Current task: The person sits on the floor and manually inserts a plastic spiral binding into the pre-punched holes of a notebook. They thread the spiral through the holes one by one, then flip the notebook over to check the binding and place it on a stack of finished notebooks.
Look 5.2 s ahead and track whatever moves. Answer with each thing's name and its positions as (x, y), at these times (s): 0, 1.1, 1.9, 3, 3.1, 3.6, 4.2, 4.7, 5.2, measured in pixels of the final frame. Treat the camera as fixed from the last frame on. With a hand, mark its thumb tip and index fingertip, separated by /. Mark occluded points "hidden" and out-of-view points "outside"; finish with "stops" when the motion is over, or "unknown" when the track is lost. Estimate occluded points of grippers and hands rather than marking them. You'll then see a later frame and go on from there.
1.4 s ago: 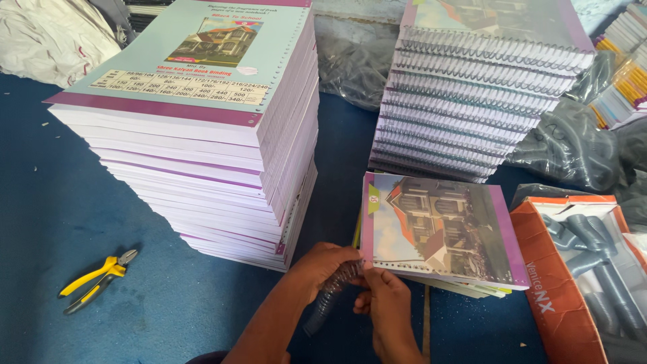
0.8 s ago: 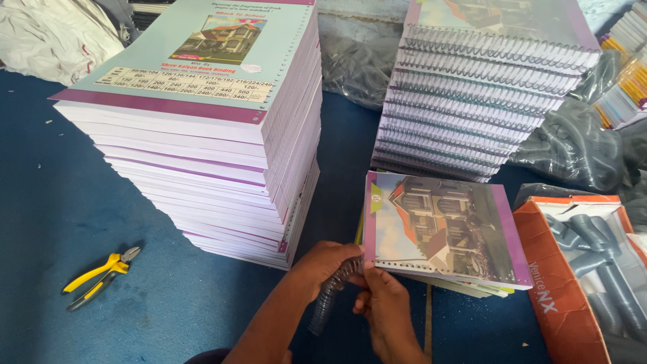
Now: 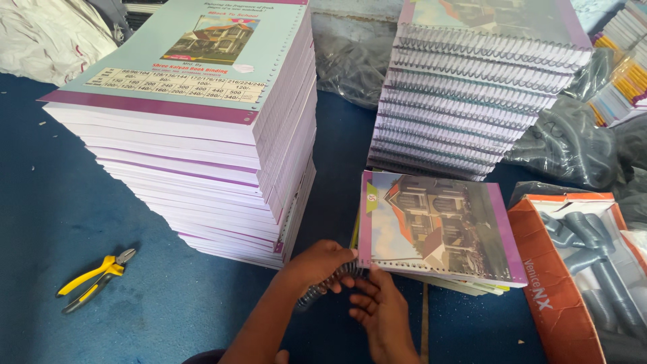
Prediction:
dark plastic spiral coil: (330, 280) (311, 282) (330, 275) (316, 279) (328, 275) (324, 275) (321, 274) (322, 277) (330, 274)
left hand: (355, 251)/(349, 262) (357, 266)/(348, 252) (357, 251)/(350, 253) (357, 266)/(346, 245) (358, 260)/(347, 251) (359, 264)/(344, 244) (358, 271)/(348, 242) (356, 262)/(344, 254) (356, 249)/(347, 250)
right hand: (378, 267)/(363, 277) (367, 267)/(356, 278) (373, 259)/(362, 266) (374, 258)/(360, 271) (377, 254)/(360, 272) (372, 256)/(364, 262) (372, 261)/(368, 267) (378, 258)/(364, 269) (373, 260)/(367, 261)

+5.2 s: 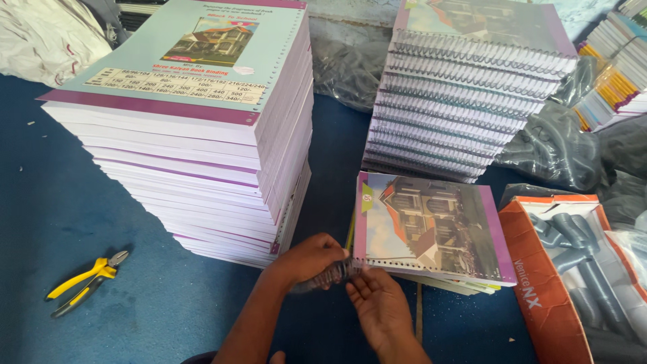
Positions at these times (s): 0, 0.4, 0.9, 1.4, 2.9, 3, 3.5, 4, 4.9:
left hand: (352, 251)/(343, 253) (352, 264)/(342, 252) (350, 272)/(339, 246) (347, 280)/(342, 245) (356, 267)/(342, 246) (355, 277)/(349, 240) (355, 280)/(347, 244) (355, 286)/(348, 244) (352, 254)/(339, 244)
right hand: (369, 262)/(363, 263) (377, 260)/(362, 267) (372, 258)/(362, 273) (377, 258)/(356, 278) (375, 265)/(370, 265) (376, 258)/(369, 271) (376, 259)/(365, 268) (390, 255)/(366, 273) (371, 262)/(367, 262)

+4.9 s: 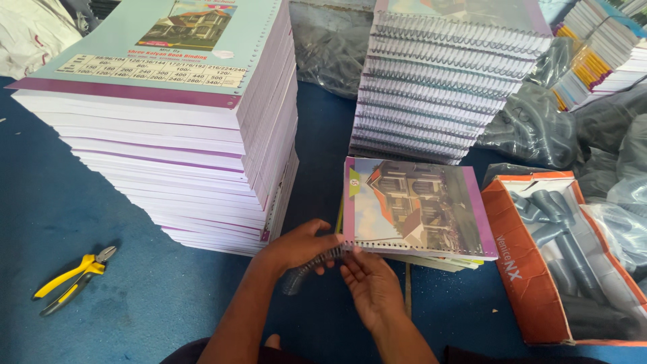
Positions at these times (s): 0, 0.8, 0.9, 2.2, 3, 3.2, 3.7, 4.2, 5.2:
dark plastic spiral coil: (322, 258) (322, 261) (321, 261) (323, 257) (328, 261) (331, 260) (330, 260) (336, 252) (330, 259)
left hand: (340, 238)/(327, 230) (339, 256)/(324, 226) (340, 252)/(326, 230) (345, 260)/(330, 217) (346, 245)/(336, 232) (348, 267)/(333, 227) (344, 254)/(332, 229) (344, 256)/(330, 221) (343, 256)/(330, 228)
right hand: (359, 245)/(356, 245) (374, 236)/(355, 258) (377, 236)/(358, 251) (363, 243)/(357, 250) (381, 240)/(363, 247) (381, 239)/(362, 248) (385, 236)/(363, 256) (373, 237)/(364, 255) (379, 238)/(363, 255)

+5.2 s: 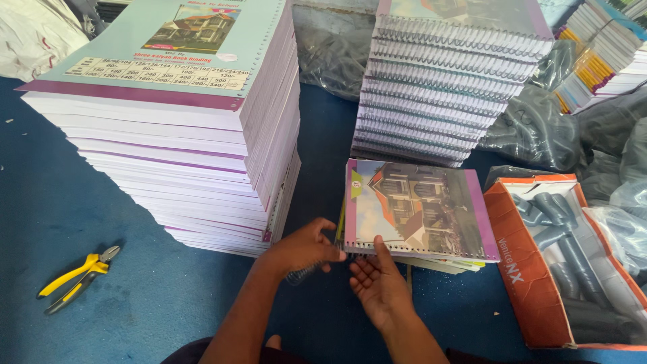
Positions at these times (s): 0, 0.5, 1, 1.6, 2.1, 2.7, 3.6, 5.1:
dark plastic spiral coil: (331, 260) (329, 261) (334, 261) (334, 258) (337, 258) (343, 254) stops
left hand: (344, 257)/(331, 229) (341, 256)/(331, 233) (346, 252)/(336, 231) (348, 240)/(335, 232) (351, 246)/(332, 225) (347, 269)/(334, 223) (349, 254)/(329, 222) (349, 270)/(338, 222)
right hand: (380, 239)/(364, 256) (384, 244)/(367, 246) (379, 246)/(373, 248) (375, 249)/(371, 248) (389, 242)/(370, 250) (398, 238)/(377, 257) (377, 246)/(373, 247) (404, 239)/(374, 256)

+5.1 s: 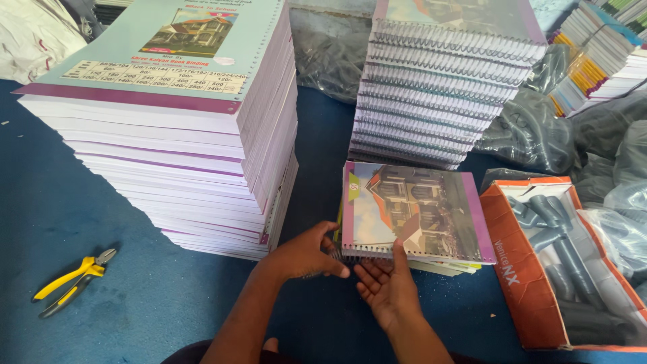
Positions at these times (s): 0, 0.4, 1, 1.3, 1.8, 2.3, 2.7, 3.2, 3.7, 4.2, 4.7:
dark plastic spiral coil: (344, 255) (345, 253) (346, 255) (345, 256) (347, 255) (349, 254) (352, 254) (354, 253) stops
left hand: (347, 272)/(336, 224) (346, 264)/(329, 218) (344, 263)/(330, 216) (346, 243)/(328, 224) (346, 242)/(328, 223) (346, 246)/(329, 228) (344, 259)/(332, 225) (345, 263)/(326, 220) (342, 261)/(327, 222) (347, 257)/(333, 222) (346, 250)/(333, 228)
right hand: (402, 241)/(372, 258) (380, 248)/(375, 252) (403, 243)/(377, 258) (380, 251)/(375, 248) (375, 251)/(374, 249) (399, 246)/(380, 249) (404, 242)/(379, 264) (412, 245)/(382, 258) (394, 242)/(379, 258) (396, 242)/(374, 253) (386, 249)/(378, 249)

